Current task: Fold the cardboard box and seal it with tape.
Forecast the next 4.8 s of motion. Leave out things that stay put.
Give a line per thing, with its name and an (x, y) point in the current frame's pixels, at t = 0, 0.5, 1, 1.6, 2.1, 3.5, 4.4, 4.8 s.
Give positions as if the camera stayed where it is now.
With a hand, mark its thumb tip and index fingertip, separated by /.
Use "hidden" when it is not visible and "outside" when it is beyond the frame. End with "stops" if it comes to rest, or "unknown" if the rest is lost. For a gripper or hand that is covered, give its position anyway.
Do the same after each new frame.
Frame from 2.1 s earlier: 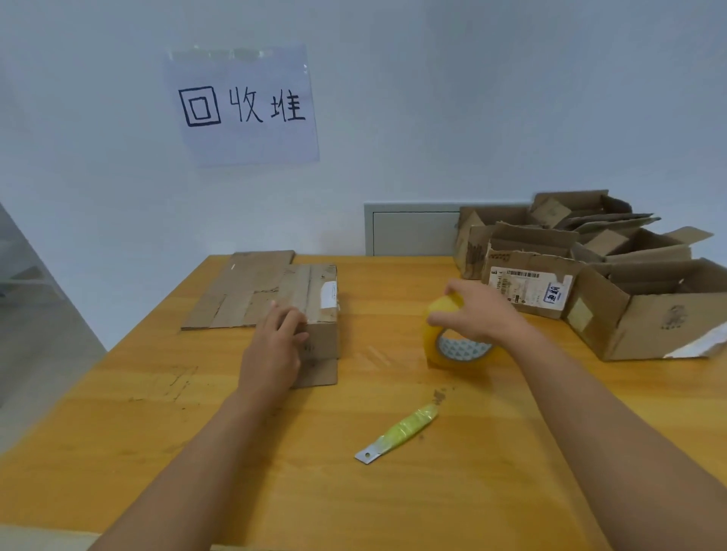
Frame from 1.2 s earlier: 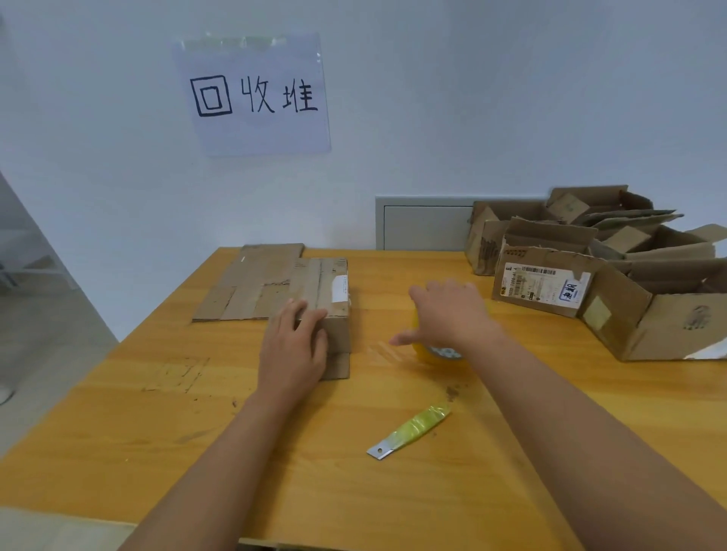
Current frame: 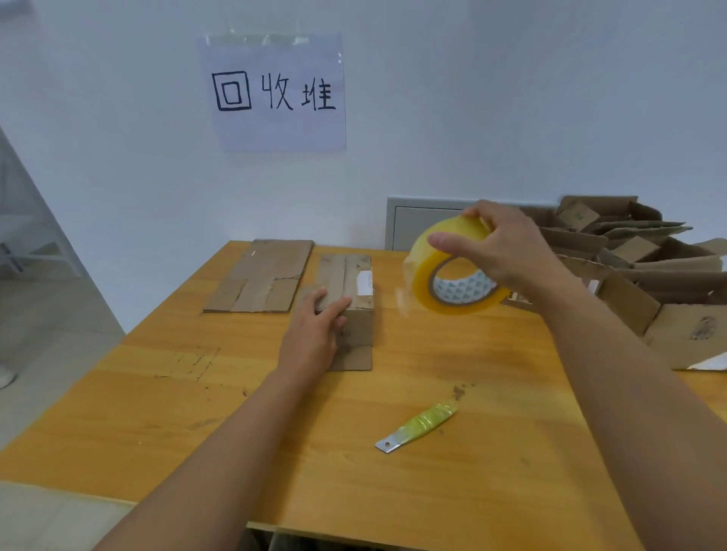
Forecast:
small brown cardboard box with white label: (345, 298) (382, 299) stops
yellowish roll of packing tape: (458, 268) (464, 259) (462, 267) (455, 281) (466, 298) (470, 302) (462, 314) (459, 316)
left hand: (336, 315)/(346, 299) (347, 290)/(361, 287) (374, 289)/(379, 301) (371, 286)/(369, 308) (355, 288)/(372, 309) (346, 293)/(349, 300) (352, 292)/(347, 297) (351, 299)/(340, 303)
right hand: (431, 233)/(455, 225) (443, 216)/(458, 218) (442, 228)/(455, 222) (437, 246)/(450, 237) (445, 266)/(461, 256) (461, 280)/(472, 262) (451, 298)/(458, 276) (447, 298)/(454, 278)

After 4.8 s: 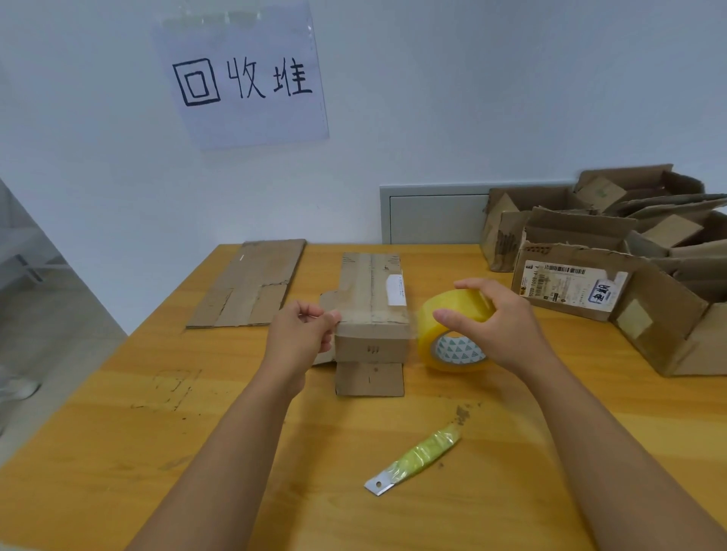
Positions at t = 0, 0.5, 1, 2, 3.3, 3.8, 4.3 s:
small brown cardboard box with white label: (371, 309) (371, 309) (372, 311) (368, 301) (352, 300) stops
yellowish roll of packing tape: (457, 331) (453, 333) (454, 334) (489, 330) (571, 329) (560, 329) (560, 329)
yellow-green utility knife: (413, 460) (413, 460) (413, 460) (413, 460) (413, 460) (399, 472) (418, 439)
left hand: (335, 312)/(323, 317) (333, 318)/(324, 310) (371, 344)/(368, 324) (382, 338)/(377, 317) (371, 328)/(370, 309) (367, 329)/(364, 307) (372, 326)/(361, 311)
right hand: (441, 312)/(452, 282) (435, 316)/(446, 286) (433, 320)/(442, 288) (508, 334)/(518, 306) (601, 345)/(670, 322) (395, 459)/(390, 437) (389, 451)/(396, 425)

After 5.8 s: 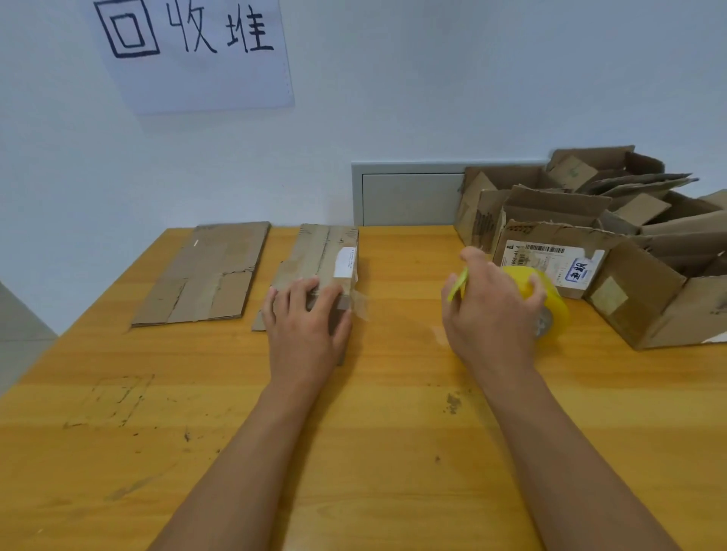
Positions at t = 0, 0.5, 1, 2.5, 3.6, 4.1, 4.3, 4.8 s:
small brown cardboard box with white label: (323, 282) (322, 281) (323, 281) (319, 281) (314, 280) (313, 279) (315, 278) (297, 274)
yellow-green utility knife: (458, 285) (394, 332) (405, 304) (397, 321) (362, 422) stops
left hand: (344, 314)/(334, 294) (344, 312)/(332, 294) (342, 312)/(331, 295) (314, 311)/(327, 291) (317, 305)/(326, 286) (319, 307)/(325, 285) (314, 310)/(324, 281) (275, 309)/(257, 268)
right hand: (459, 281)/(465, 256) (376, 325)/(374, 301) (383, 297)/(388, 296) (393, 313)/(380, 311) (362, 340)/(368, 340) (334, 366)/(350, 349) (333, 320)/(344, 285) (320, 319)/(331, 272)

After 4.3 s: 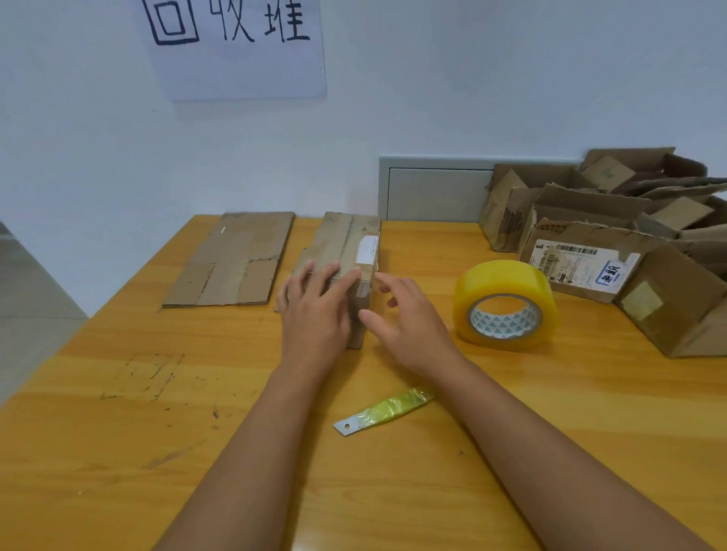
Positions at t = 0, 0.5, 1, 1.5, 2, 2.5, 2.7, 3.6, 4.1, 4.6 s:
small brown cardboard box with white label: (343, 268) (326, 263) (322, 271) (309, 291) stops
left hand: (340, 300)/(352, 272) (303, 296)/(287, 256) (297, 306)/(282, 268) (266, 324)/(279, 307) (261, 316)/(276, 300) (272, 321)/(273, 297) (272, 324)/(277, 303) (299, 311)/(279, 312) (300, 319)/(280, 309) (272, 316)/(282, 308)
right hand: (360, 311)/(371, 277) (347, 309)/(359, 263) (347, 311)/(358, 261) (347, 317)/(334, 295) (350, 314)/(358, 307) (345, 316)/(358, 298) (344, 316)/(347, 299) (315, 302)/(331, 307) (316, 322)/(333, 312) (349, 313)/(334, 293)

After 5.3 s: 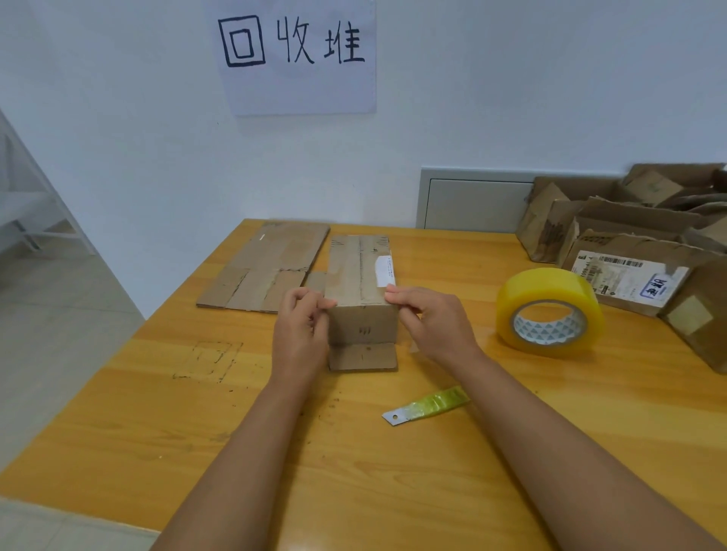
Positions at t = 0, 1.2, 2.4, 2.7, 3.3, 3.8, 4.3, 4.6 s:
small brown cardboard box with white label: (362, 290) (343, 244) (350, 286) (355, 288) (355, 252) (353, 261) (372, 254) (367, 260)
left hand: (320, 310)/(332, 305) (260, 266)/(270, 222) (330, 310)/(334, 279) (343, 329)/(338, 286) (338, 300)/(333, 255) (349, 295)/(313, 242) (364, 303)/(353, 253) (345, 282)/(342, 256)
right hand: (405, 308)/(386, 293) (411, 215)/(413, 211) (368, 319)/(380, 268) (375, 329)/(381, 280) (378, 293)/(380, 253) (373, 297)/(380, 249) (393, 283)/(397, 246) (383, 277)/(384, 251)

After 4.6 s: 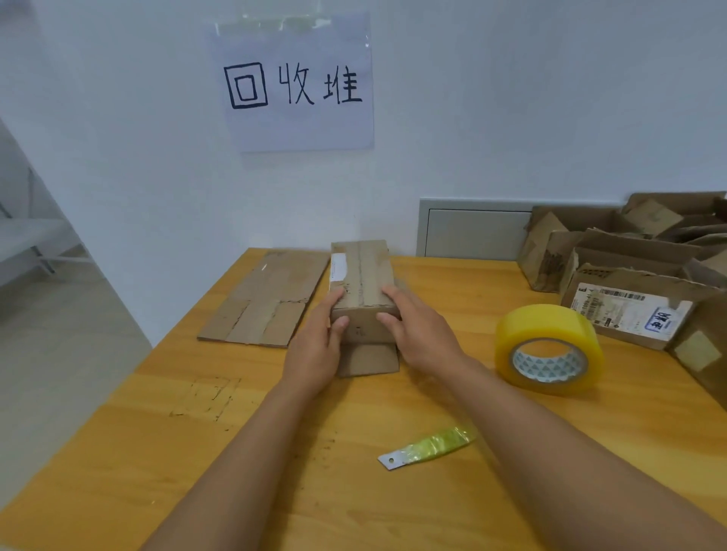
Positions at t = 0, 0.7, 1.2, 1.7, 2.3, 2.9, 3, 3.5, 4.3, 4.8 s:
small brown cardboard box with white label: (365, 293) (347, 310) (347, 308) (347, 308) (347, 308) (347, 308) (347, 308) (347, 308) (347, 308) (350, 317)
yellowish roll of packing tape: (549, 349) (549, 349) (568, 356) (581, 358) (571, 364) (523, 355) (524, 355) (537, 359) (494, 353) (470, 324)
left hand: (343, 317)/(340, 290) (348, 342)/(348, 324) (360, 348)/(358, 322) (361, 352)/(356, 321) (362, 364)/(356, 320) (365, 361)/(358, 321) (365, 362)/(358, 320) (367, 364)/(358, 320) (366, 355)/(357, 306) (365, 342)/(388, 329)
right hand: (380, 312)/(382, 285) (430, 308)/(432, 279) (514, 337)/(530, 312) (548, 320)/(557, 312) (511, 329)/(541, 335) (486, 309)/(514, 317) (489, 308)/(503, 310) (493, 318)/(520, 327) (458, 312)/(491, 329) (421, 278)/(469, 289)

